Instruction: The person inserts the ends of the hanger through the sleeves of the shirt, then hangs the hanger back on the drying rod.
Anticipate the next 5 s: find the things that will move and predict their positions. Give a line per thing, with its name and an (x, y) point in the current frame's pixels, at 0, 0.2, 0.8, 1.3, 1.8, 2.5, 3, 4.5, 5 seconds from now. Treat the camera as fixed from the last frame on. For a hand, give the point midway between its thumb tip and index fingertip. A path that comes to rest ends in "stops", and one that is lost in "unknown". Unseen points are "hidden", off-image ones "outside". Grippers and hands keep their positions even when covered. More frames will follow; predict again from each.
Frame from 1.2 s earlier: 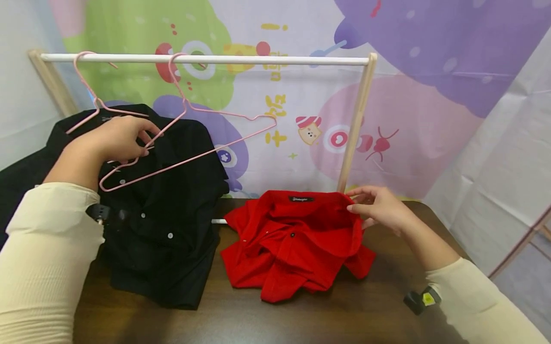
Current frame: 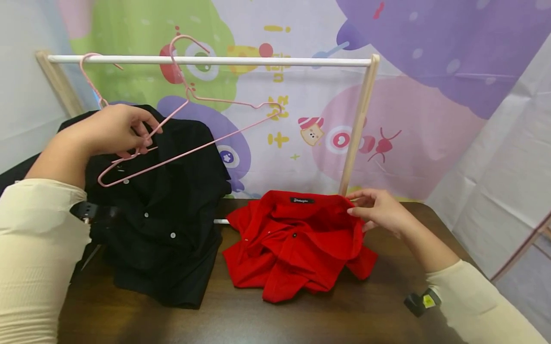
pink wire hanger: (189, 99) (190, 105) (210, 154) (243, 188) (282, 199) (303, 199) (306, 195) (313, 198) (324, 198)
left hand: (155, 137) (155, 143) (167, 181) (194, 204) (232, 210) (255, 210) (259, 207) (268, 214) (260, 206)
right hand: (341, 204) (342, 204) (342, 204) (341, 203) (338, 197) (324, 194) (323, 195) (317, 198) (324, 201)

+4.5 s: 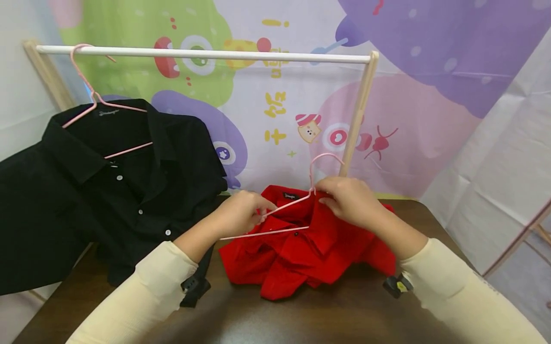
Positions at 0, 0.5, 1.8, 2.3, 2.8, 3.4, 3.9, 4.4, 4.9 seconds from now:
pink wire hanger: (311, 196) (321, 196) (339, 197) (334, 193) (331, 184) (315, 197) (327, 177) (335, 172) (329, 177)
red collared shirt: (306, 243) (306, 243) (307, 244) (305, 243) (305, 239) (308, 240) (307, 234) stops
left hand: (266, 211) (257, 203) (244, 202) (233, 201) (231, 199) (242, 192) (273, 217) (272, 191) (264, 181)
right hand: (314, 196) (321, 199) (336, 203) (331, 196) (329, 187) (318, 197) (326, 182) (333, 176) (329, 179)

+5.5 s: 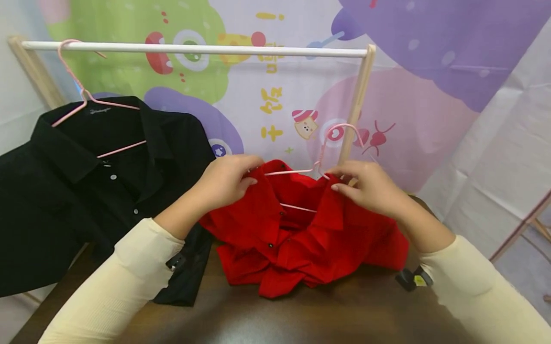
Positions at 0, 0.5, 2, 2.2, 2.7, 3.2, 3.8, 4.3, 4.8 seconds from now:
pink wire hanger: (316, 170) (308, 173) (304, 176) (300, 170) (297, 173) (295, 172) (302, 189) (291, 166) (296, 171)
left hand: (257, 176) (252, 181) (259, 182) (255, 178) (252, 183) (252, 188) (255, 189) (248, 176) (254, 179)
right hand: (325, 181) (335, 180) (326, 190) (329, 188) (336, 190) (333, 181) (335, 175) (330, 186) (324, 190)

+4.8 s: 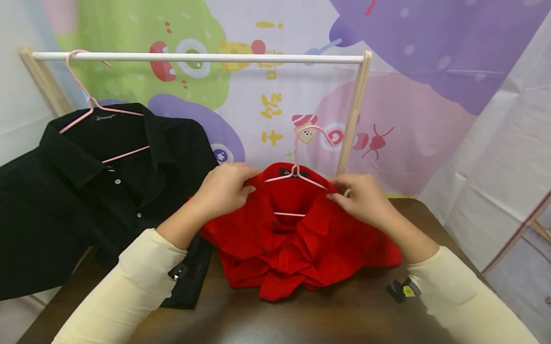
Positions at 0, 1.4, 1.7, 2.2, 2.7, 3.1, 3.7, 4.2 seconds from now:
pink wire hanger: (295, 174) (280, 165) (272, 168) (254, 170) (229, 168) (200, 161) (167, 137) (155, 96)
red collared shirt: (297, 233) (291, 231) (286, 232) (273, 234) (258, 234) (237, 230) (207, 220) (185, 199)
left hand: (254, 183) (240, 180) (234, 182) (217, 184) (195, 184) (168, 182) (132, 165) (117, 131)
right hand: (323, 193) (324, 183) (326, 187) (341, 186) (354, 181) (359, 176) (355, 166) (350, 148)

